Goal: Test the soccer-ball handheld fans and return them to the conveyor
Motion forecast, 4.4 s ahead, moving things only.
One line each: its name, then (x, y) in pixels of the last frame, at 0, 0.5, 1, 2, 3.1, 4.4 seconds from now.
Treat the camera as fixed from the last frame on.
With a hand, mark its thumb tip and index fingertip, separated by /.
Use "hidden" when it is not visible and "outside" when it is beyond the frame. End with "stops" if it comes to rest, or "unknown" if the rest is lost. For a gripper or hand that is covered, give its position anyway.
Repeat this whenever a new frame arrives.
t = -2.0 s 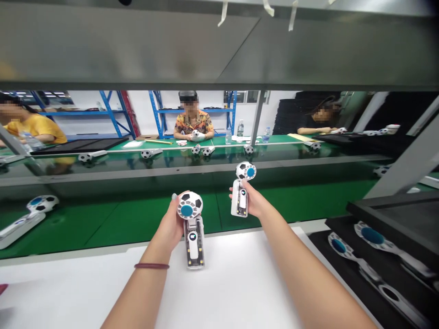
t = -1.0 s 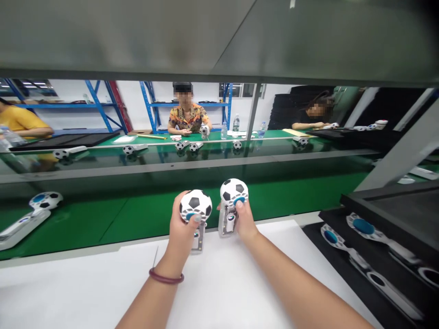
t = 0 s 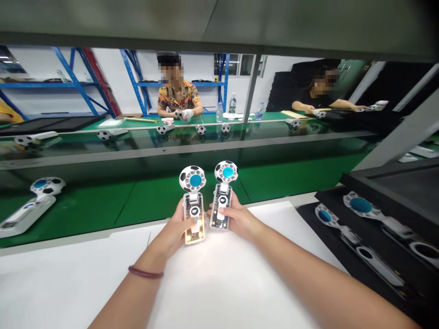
soccer-ball handheld fan: (222, 195) (226, 196) (225, 198) (227, 198) (234, 198) (225, 199)

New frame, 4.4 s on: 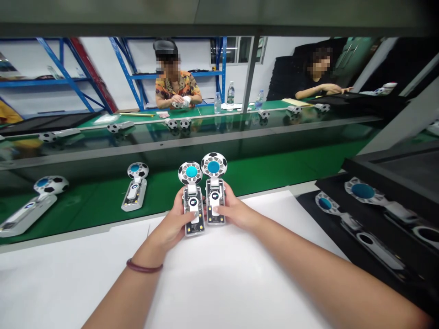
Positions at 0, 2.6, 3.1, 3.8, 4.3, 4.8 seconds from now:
soccer-ball handheld fan: (192, 198) (185, 177) (194, 174) (223, 193) (215, 196) (215, 198)
soccer-ball handheld fan: (215, 187) (271, 139) (290, 140) stops
soccer-ball handheld fan: (34, 205) hidden (121, 181) (172, 205) (184, 210) (186, 211)
right hand: (213, 208)/(216, 180) (249, 153)/(250, 144) (189, 182)/(199, 164) (224, 160)/(214, 170) (214, 198)/(211, 191) (212, 213)/(209, 193)

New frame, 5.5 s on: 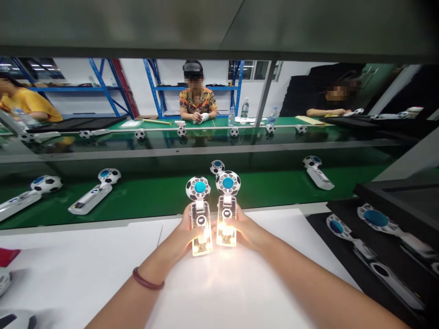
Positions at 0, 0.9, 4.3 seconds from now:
soccer-ball handheld fan: (227, 208) (226, 209) (296, 173)
soccer-ball handheld fan: (200, 216) (200, 216) (271, 174)
soccer-ball handheld fan: (95, 191) (95, 191) (173, 181)
soccer-ball handheld fan: (29, 196) (29, 196) (123, 190)
left hand: (209, 226)/(201, 203) (209, 231)/(202, 204) (133, 192)/(119, 194)
right hand: (222, 220)/(221, 203) (222, 227)/(223, 203) (163, 195)/(178, 173)

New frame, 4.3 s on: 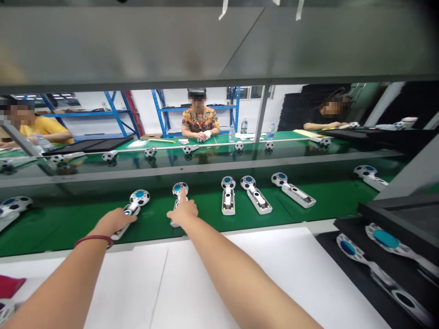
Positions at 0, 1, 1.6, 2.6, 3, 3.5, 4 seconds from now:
soccer-ball handheld fan: (180, 202) (234, 234) stops
soccer-ball handheld fan: (131, 212) (191, 234) (198, 238) (202, 240) (201, 240) (203, 241) (205, 241)
left hand: (140, 214)/(127, 216) (185, 220)/(196, 223) (206, 248)/(201, 231) (213, 252)/(205, 231) (211, 250)/(205, 231) (215, 257)/(206, 231) (215, 258)/(207, 232)
right hand: (169, 216)/(184, 193) (243, 227)/(230, 216) (229, 251)/(229, 227) (227, 249)/(225, 226) (228, 249)/(226, 227) (228, 255)/(226, 225) (228, 255)/(226, 225)

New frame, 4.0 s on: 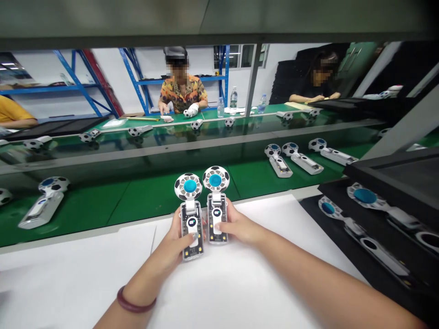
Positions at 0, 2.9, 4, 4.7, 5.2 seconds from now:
soccer-ball handheld fan: (217, 205) (244, 165) (282, 154) stops
soccer-ball handheld fan: (191, 216) (237, 162) stops
soccer-ball handheld fan: (45, 201) (45, 201) (45, 201) (181, 152) (173, 166)
left hand: (200, 230)/(192, 207) (185, 176)/(184, 174) unknown
right hand: (214, 226)/(213, 198) (237, 166)/(237, 158) (216, 183)/(212, 175) (196, 180)/(198, 157) (199, 183)/(196, 166)

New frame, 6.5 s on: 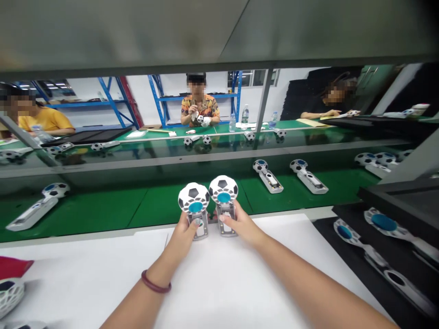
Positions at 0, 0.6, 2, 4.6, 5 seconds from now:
soccer-ball handheld fan: (195, 210) (201, 217) (203, 216) (206, 180) (210, 182)
soccer-ball handheld fan: (225, 205) (227, 211) (226, 214) (264, 175) (264, 172)
left hand: (200, 214)/(197, 205) (209, 224)/(207, 209) (210, 230)/(204, 205) (212, 181)/(208, 174) (155, 185)/(147, 174)
right hand: (220, 213)/(220, 199) (222, 227)/(221, 211) (223, 233)/(221, 212) (261, 177)/(263, 169) (259, 182)/(258, 171)

